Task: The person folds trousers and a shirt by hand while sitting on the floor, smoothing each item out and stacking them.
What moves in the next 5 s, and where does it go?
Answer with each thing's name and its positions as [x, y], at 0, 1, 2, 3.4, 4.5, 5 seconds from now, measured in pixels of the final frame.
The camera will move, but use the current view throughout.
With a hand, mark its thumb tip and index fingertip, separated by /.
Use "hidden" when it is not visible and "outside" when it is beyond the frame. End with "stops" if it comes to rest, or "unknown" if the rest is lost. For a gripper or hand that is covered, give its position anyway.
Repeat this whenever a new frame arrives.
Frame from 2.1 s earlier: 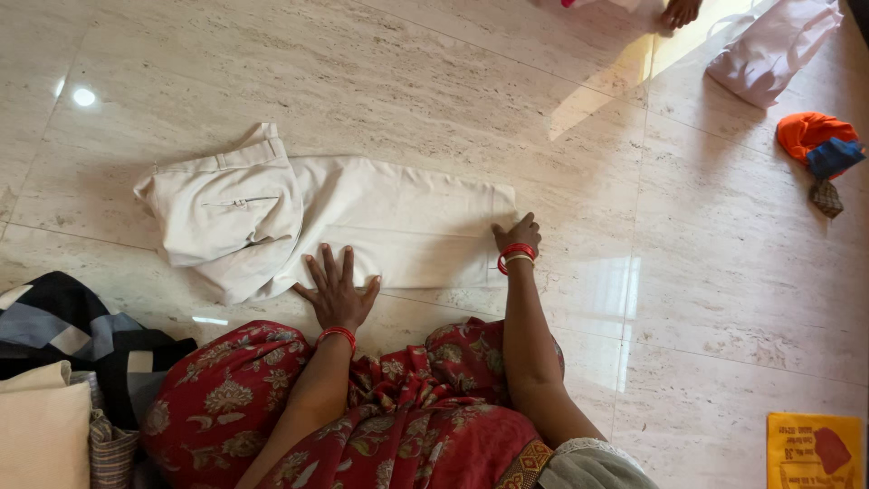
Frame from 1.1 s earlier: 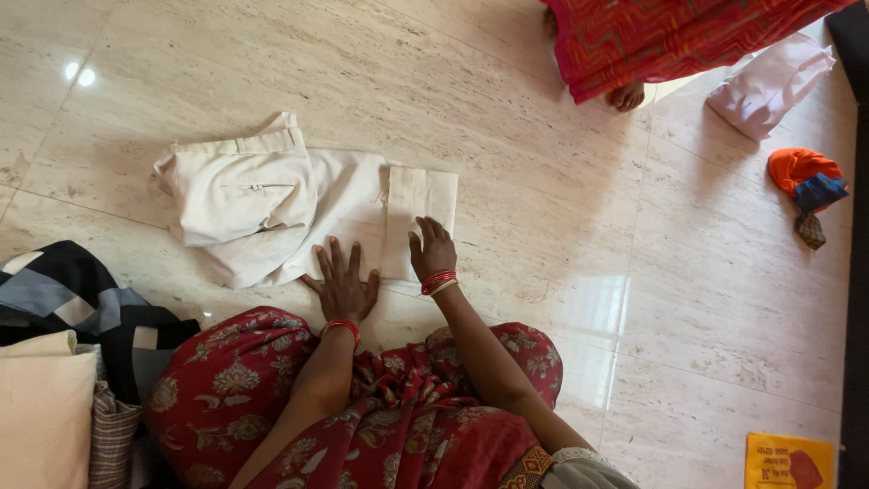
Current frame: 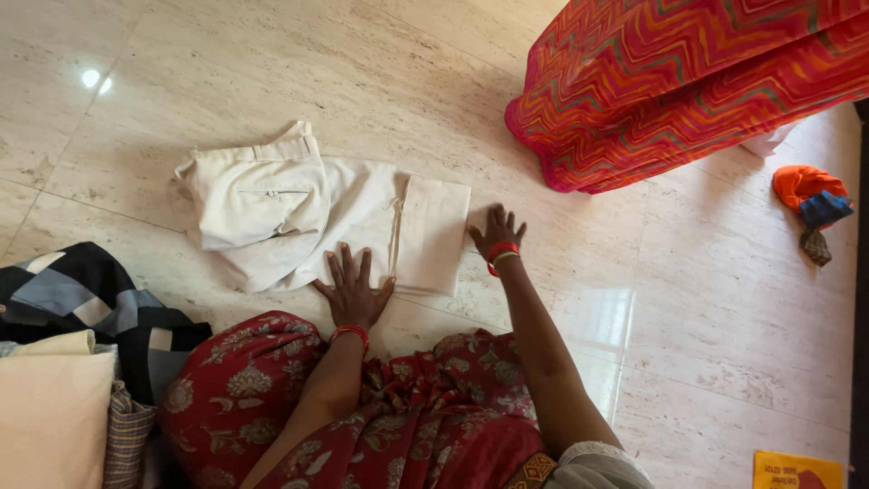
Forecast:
small pale green piece of fruit: hidden hidden [466, 327] outside [501, 409] [493, 408]
left hand: [391, 281]/[365, 250] [398, 278]/[372, 248] [400, 275]/[375, 245] [391, 292]/[364, 251] [399, 284]/[369, 251] [402, 295]/[384, 254]
right hand: [468, 228]/[493, 205] outside [486, 337]/[482, 300] outside [525, 446]/[524, 415] [477, 271]/[480, 260]

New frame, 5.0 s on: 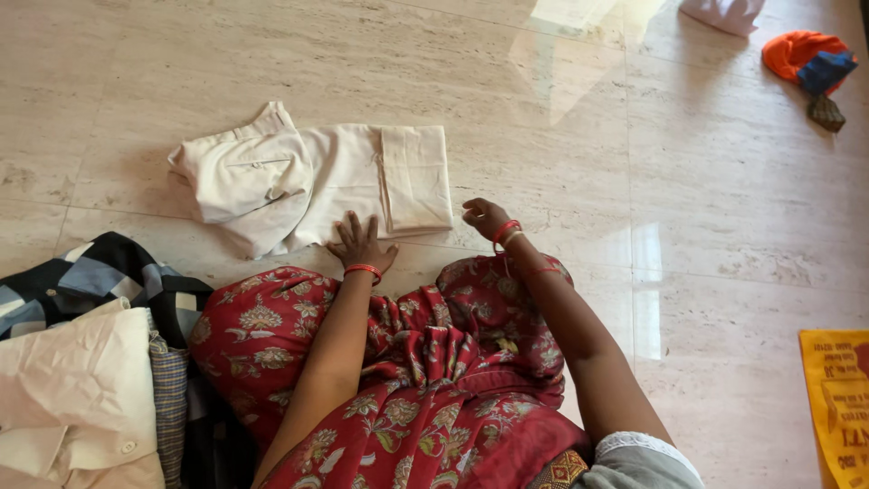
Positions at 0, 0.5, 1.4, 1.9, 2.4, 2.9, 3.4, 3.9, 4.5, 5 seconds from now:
cream trousers: [315, 181] [333, 184] [370, 192] [328, 203] [329, 198] [366, 184] [370, 183] [321, 185] [328, 181] [336, 167]
left hand: [397, 250]/[373, 216] [390, 233]/[376, 213] [309, 160]/[298, 154] [204, 206]/[171, 239] [322, 226]/[293, 214] [300, 211]/[280, 215] [275, 208]/[262, 217] [105, 179]/[88, 194] [328, 218]/[276, 206] [327, 208]/[296, 181]
right hand: [461, 214]/[465, 205] [457, 210]/[469, 205] [477, 232]/[501, 219] [477, 229]/[495, 220] [514, 185]/[525, 187] [471, 213]/[483, 183] [460, 230]/[474, 189] [457, 234]/[473, 184] [454, 234]/[475, 183] [456, 224]/[481, 174]

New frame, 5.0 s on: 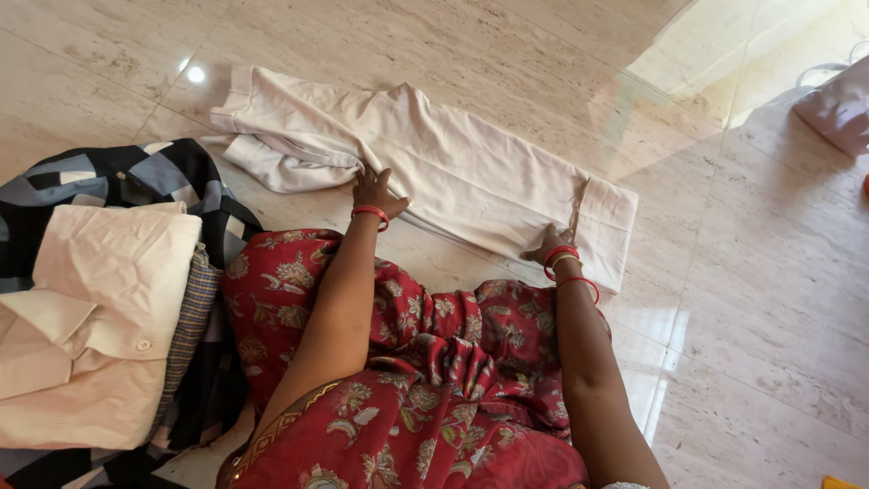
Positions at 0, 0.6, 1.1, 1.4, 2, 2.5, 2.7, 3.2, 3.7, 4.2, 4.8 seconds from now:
cream trousers: [428, 170] [428, 168] [417, 168] [420, 172] [418, 169] [424, 162] [423, 159] [400, 160] [407, 158] stops
left hand: [407, 203]/[387, 170] [277, 125]/[262, 135] [293, 104]/[272, 97] [270, 133]/[247, 141] [463, 251]/[448, 215] [460, 277]/[447, 211] [457, 280]/[449, 211] stops
right hand: [517, 257]/[554, 219] [518, 260]/[555, 222] [519, 262]/[555, 223] [518, 261]/[553, 222] [576, 233]/[586, 221] [614, 257]/[621, 253] [603, 221]/[610, 213] [511, 239]/[517, 223] [536, 226]/[527, 202] [513, 222]/[538, 201] [490, 218]/[517, 193]

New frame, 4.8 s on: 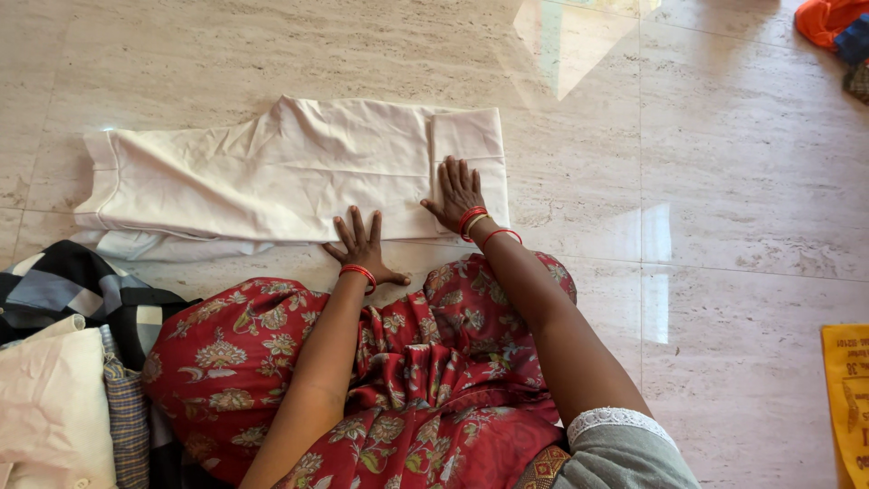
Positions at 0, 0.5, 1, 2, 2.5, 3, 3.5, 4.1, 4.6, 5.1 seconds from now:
cream trousers: [301, 174] [301, 174] [301, 174] [314, 176] [342, 173] [300, 182] [296, 174] [301, 179] [309, 183] [309, 183]
left hand: [408, 285]/[376, 210] [407, 283]/[374, 209] [390, 266]/[349, 206] [373, 274]/[338, 205] [375, 286]/[327, 209] [375, 286]/[328, 208] [378, 281]/[327, 206] [382, 237]/[329, 207] stops
right hand: [422, 201]/[444, 162] [435, 186]/[461, 152] [440, 195]/[468, 162] [505, 181]/[517, 180] [520, 195]/[538, 197] [431, 190]/[419, 177] [422, 196]/[442, 160] [420, 198]/[437, 165] [410, 191]/[426, 154] [423, 228]/[421, 213]

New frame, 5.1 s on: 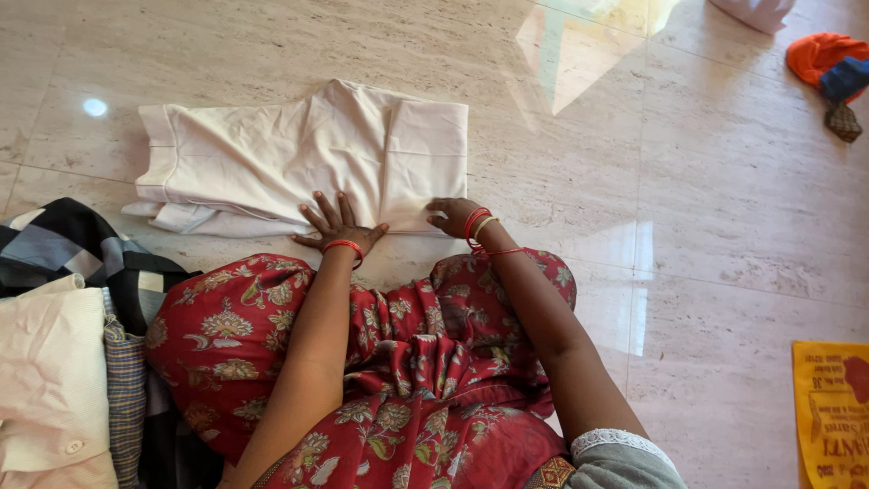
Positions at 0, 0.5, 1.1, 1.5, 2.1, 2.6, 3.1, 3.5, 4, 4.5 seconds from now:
cream trousers: [307, 163] [307, 163] [307, 163] [307, 163] [307, 163] [307, 163] [307, 163] [307, 163] [320, 160] [367, 153]
small pale green piece of fruit: hidden [510, 351] [512, 346] [539, 338] hidden hidden [505, 343] stops
left hand: [388, 228]/[340, 192] [378, 233]/[343, 199] [378, 232]/[347, 201] [380, 233]/[347, 201] [386, 231]/[352, 199] [390, 229]/[356, 196] [386, 242]/[347, 197] [382, 262]/[340, 195] [377, 262]/[339, 191] [374, 261]/[334, 191]
right hand: [428, 219]/[426, 203] [540, 325]/[537, 313] [513, 361]/[514, 333] [548, 356]/[554, 334] outside outside [510, 351]/[507, 335] [505, 217]/[511, 201] [442, 203]/[460, 212] [502, 168]/[514, 174]

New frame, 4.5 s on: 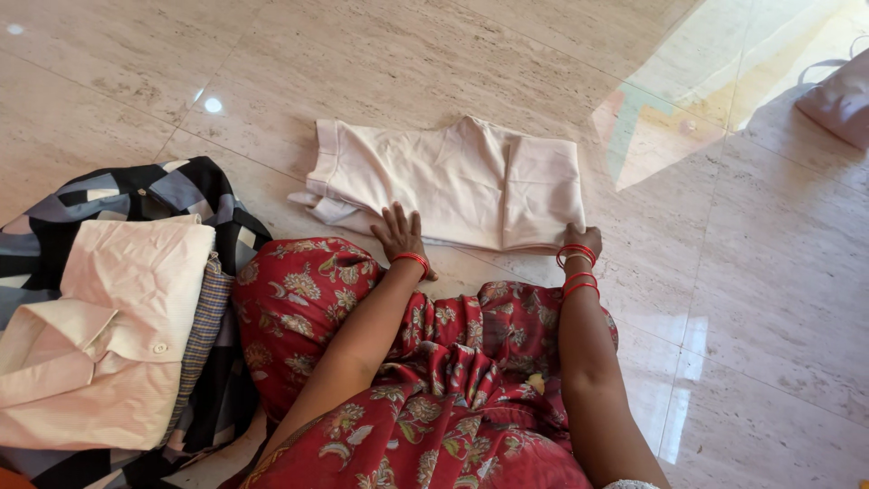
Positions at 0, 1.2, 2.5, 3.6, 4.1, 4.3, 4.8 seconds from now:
cream trousers: [448, 185] [421, 174] [453, 178] [476, 191] [470, 188] [462, 208] [450, 214]
left hand: [433, 280]/[414, 210] [439, 289]/[409, 209] [431, 289]/[441, 211] [433, 291]/[442, 217] [464, 293]/[458, 250] [484, 293]/[492, 268] [466, 246]/[455, 199]
right hand: [569, 222]/[579, 230] [465, 238]/[482, 203] [536, 219]/[543, 221] [461, 262]/[470, 238] [498, 230]/[489, 215] [525, 233]/[512, 219] [503, 241]/[496, 211]

